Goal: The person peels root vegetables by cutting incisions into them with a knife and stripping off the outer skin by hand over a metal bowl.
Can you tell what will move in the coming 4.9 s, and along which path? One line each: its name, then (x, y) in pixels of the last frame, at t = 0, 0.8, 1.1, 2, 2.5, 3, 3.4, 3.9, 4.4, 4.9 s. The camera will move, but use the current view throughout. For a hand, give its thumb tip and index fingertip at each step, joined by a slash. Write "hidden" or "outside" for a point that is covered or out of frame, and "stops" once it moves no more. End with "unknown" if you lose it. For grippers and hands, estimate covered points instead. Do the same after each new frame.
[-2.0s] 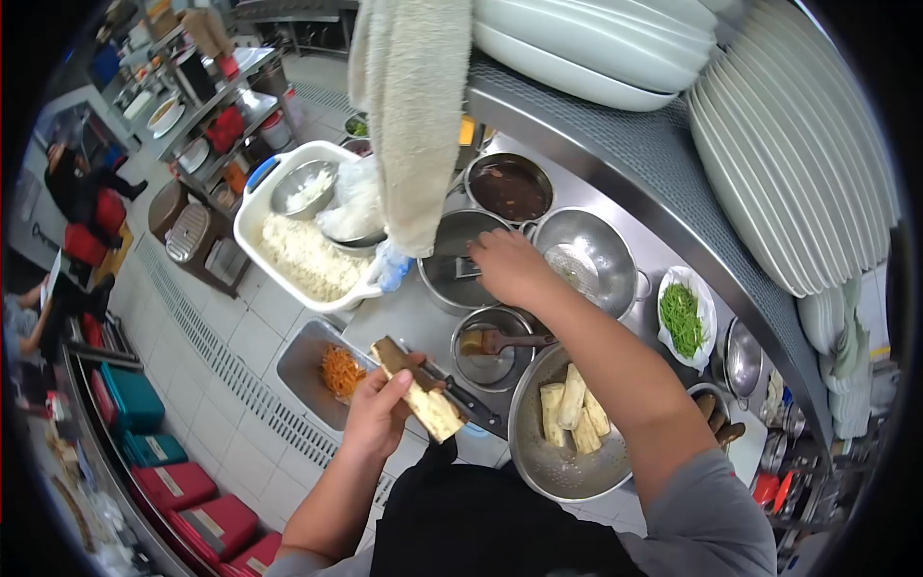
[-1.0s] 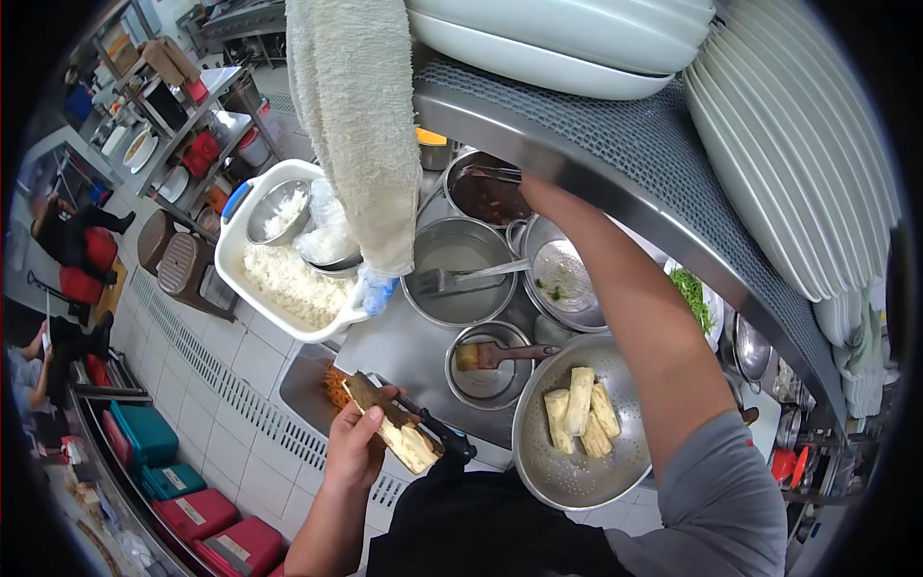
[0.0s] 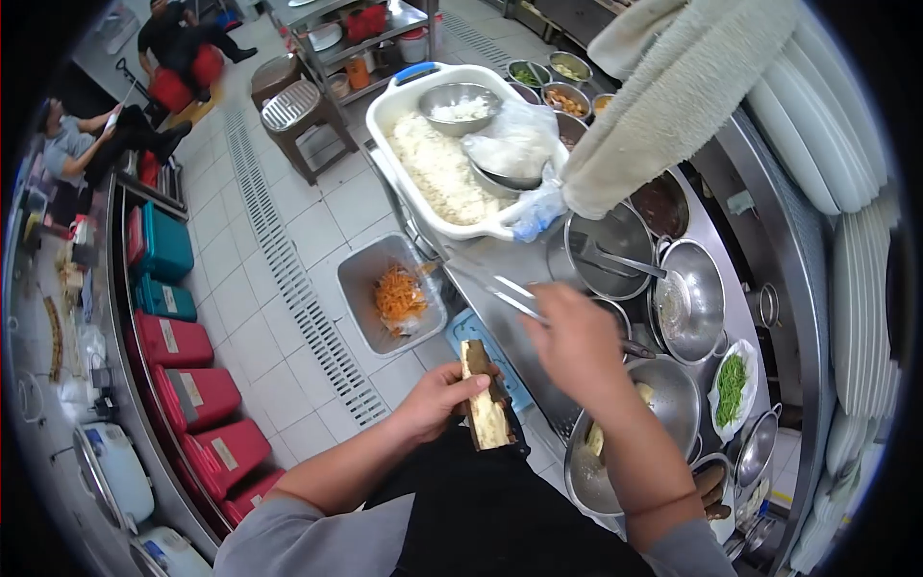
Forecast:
partly peeled cassava root: (485, 395) (499, 397) (620, 454) (707, 545) (686, 556) (674, 573) (686, 571) (684, 568) (684, 546) (693, 563)
metal tongs: (502, 293) (630, 264) (668, 293) hidden hidden hidden hidden hidden hidden hidden
small black-handled knife: (597, 354) (597, 354) (652, 491) (716, 570) (707, 571) (696, 576) outside (696, 571) outside outside
left hand: (485, 376)/(498, 372) (501, 379)/(514, 368) (633, 442)/(635, 428) (719, 542)/(720, 525) (706, 544)/(698, 540) (695, 565)/(686, 559) (706, 563)/(701, 555) (704, 559)/(702, 551) (696, 537)/(700, 532) (704, 559)/(707, 547)
right hand: (527, 319)/(536, 292) (643, 286)/(660, 269) (634, 466)/(642, 422) (703, 571)/(713, 554) (692, 566)/(704, 549) (686, 568)/(695, 550) outside/(703, 568) (692, 566)/(697, 550) (682, 575)/(694, 556) (678, 575)/(692, 558)

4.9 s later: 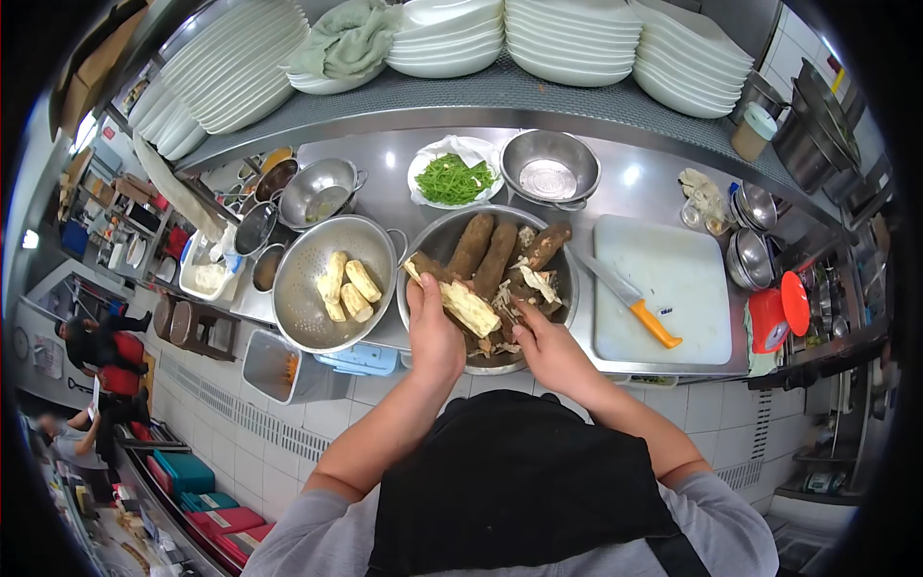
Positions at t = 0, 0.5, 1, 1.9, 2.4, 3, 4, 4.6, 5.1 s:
partly peeled cassava root: (453, 296) (454, 291) (460, 290) (458, 294) (447, 296) (457, 291) (470, 304) (457, 296) (447, 285)
small black-handled knife: (513, 313) (499, 317) (501, 308) (492, 309) (519, 330) (492, 317) (495, 308) (512, 301) (497, 316)
left hand: (422, 276)/(439, 266) (418, 268)/(437, 263) (433, 269)/(448, 262) (431, 272)/(448, 270) (413, 261)/(452, 258) (427, 255)/(457, 256) (451, 263)/(459, 267) (439, 259)/(455, 266) (424, 249)/(435, 256)
right hand: (516, 329)/(512, 297) (506, 331)/(497, 297) (506, 323)/(497, 296) (494, 313)/(485, 290) (506, 314)/(488, 314) (495, 331)/(488, 287) (497, 315)/(490, 301) (509, 307)/(503, 309) (503, 325)/(496, 304)

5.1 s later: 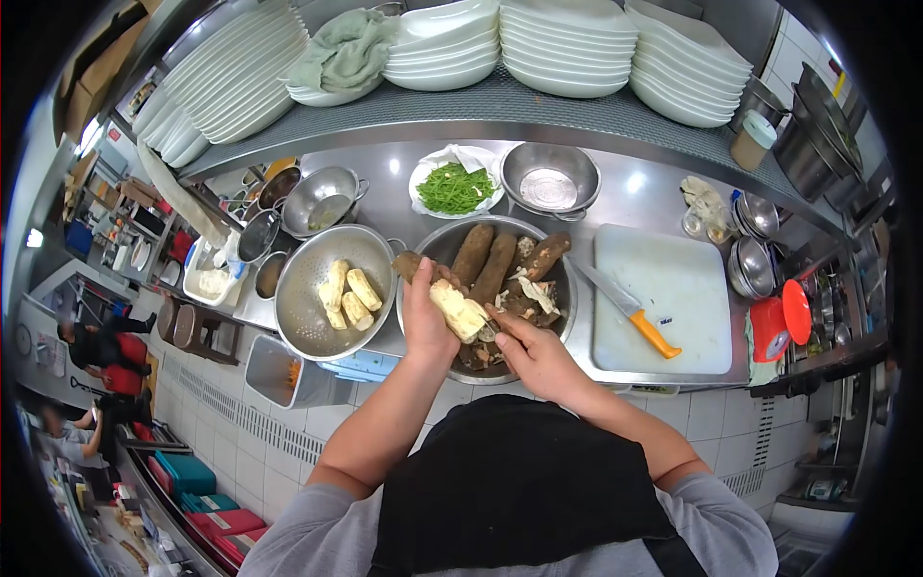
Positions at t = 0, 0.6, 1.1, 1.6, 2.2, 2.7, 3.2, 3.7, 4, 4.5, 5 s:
partly peeled cassava root: (444, 297) (447, 304) (456, 310) (456, 315) (452, 304) (470, 313) (464, 315) (466, 304) (475, 287) (485, 303) (474, 296)
small black-handled knife: (493, 327) (488, 324) (487, 321) (498, 336) (488, 331) (494, 333) (502, 313) (505, 319) (535, 323) (522, 268) (506, 308)
left hand: (421, 261)/(433, 267) (437, 271)/(444, 278) (457, 282)/(457, 285) (449, 282)/(464, 289) (437, 265)/(458, 277) (442, 267)/(482, 283) (446, 272)/(478, 292) (442, 271)/(469, 269) (438, 277)/(450, 264) (473, 282)/(496, 281) (461, 277)/(486, 270)
right hand: (498, 337)/(492, 316) (490, 332)/(478, 320) (494, 330)/(489, 313) (492, 324)/(493, 347) (496, 335)/(489, 307) (489, 325)/(484, 294) (506, 300)/(489, 289) (493, 324)/(496, 301) (502, 311)/(507, 295) (519, 273)/(514, 259) (507, 327)/(509, 292)

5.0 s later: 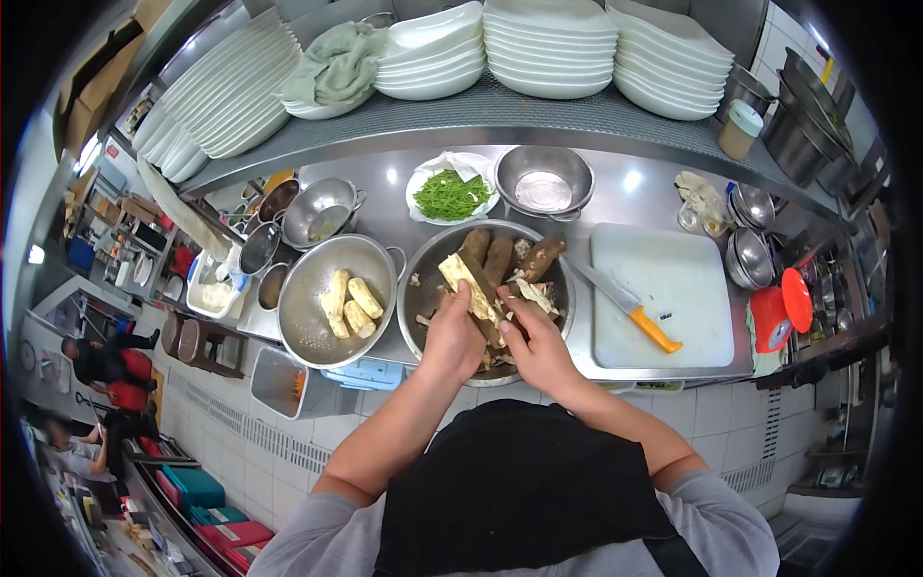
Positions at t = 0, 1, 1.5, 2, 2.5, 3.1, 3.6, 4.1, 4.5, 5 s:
partly peeled cassava root: (472, 299) (472, 316) (467, 310) (473, 320) (464, 313) (461, 301) (463, 308) (469, 309) (469, 312) (454, 309)
small black-handled knife: (503, 309) (507, 299) (491, 315) (494, 309) (501, 335) (491, 304) (493, 309) (498, 310) (490, 303) (488, 316)
left hand: (457, 280)/(482, 272) (456, 299)/(477, 290) (463, 302)/(474, 294) (459, 306)/(477, 300) (440, 298)/(471, 288) (459, 302)/(465, 289) (451, 301)/(461, 291) (462, 301)/(471, 292) (461, 302)/(466, 294) (462, 308)/(450, 291)
right hand: (505, 327)/(505, 293) (507, 309)/(507, 296) (497, 331)/(492, 302) (501, 313)/(492, 309) (503, 342)/(508, 342) (504, 326)/(498, 304) (504, 325)/(490, 307) (513, 329)/(497, 300) (498, 313)/(485, 287) (504, 337)/(493, 309)

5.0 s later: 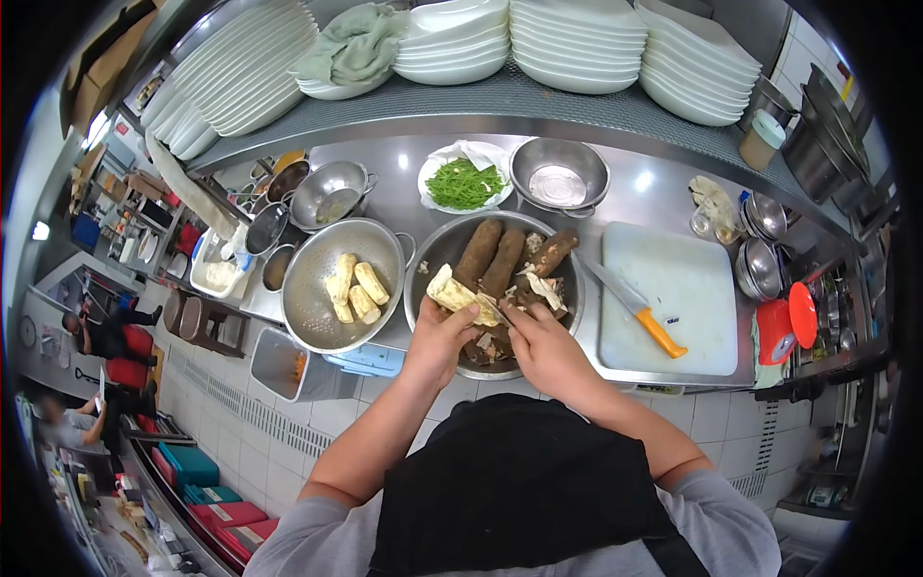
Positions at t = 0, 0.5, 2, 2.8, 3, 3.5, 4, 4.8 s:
partly peeled cassava root: (463, 300) (469, 301) (458, 303) (467, 306) (475, 315) (462, 298) (462, 301) (465, 306)
left hand: (471, 300)/(459, 282) (484, 304)/(467, 282) (475, 313)/(456, 283) (481, 317)/(461, 284) (477, 324)/(469, 291) (464, 300)/(458, 278) (465, 306)/(458, 278) (474, 304)/(460, 287)
right hand: (513, 332)/(503, 303) (518, 333)/(501, 303) (509, 339)/(494, 305) (508, 320)/(490, 297) (517, 309)/(492, 304) (503, 331)/(489, 296) (501, 312)/(485, 286) (502, 326)/(486, 291)

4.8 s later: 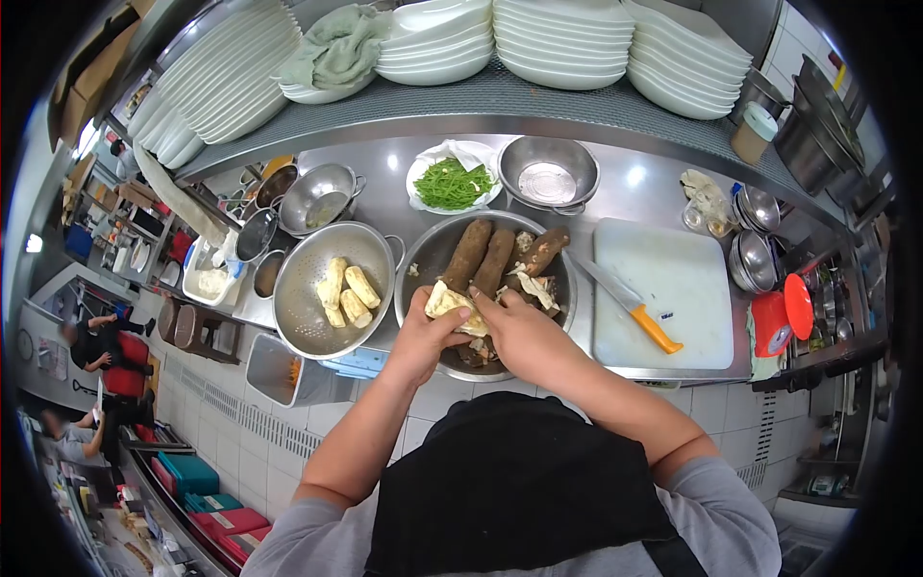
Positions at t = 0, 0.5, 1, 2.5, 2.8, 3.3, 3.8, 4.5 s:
small black-handled knife: (475, 300) (485, 305) (470, 306) (463, 301) (470, 303) (490, 320) (487, 299) (475, 304)
left hand: (464, 306)/(450, 290) (454, 318)/(452, 299) (461, 306)/(446, 298) (466, 323)/(449, 297) (471, 323)/(455, 295) (476, 336)/(464, 298) (457, 314)/(445, 289) (472, 322)/(455, 285)
right hand: (493, 328)/(476, 293) (488, 310)/(471, 310) (489, 330)/(475, 292) (477, 315)/(463, 296) (485, 322)/(469, 289) (486, 307)/(467, 300) (504, 313)/(496, 279) (496, 333)/(476, 293)

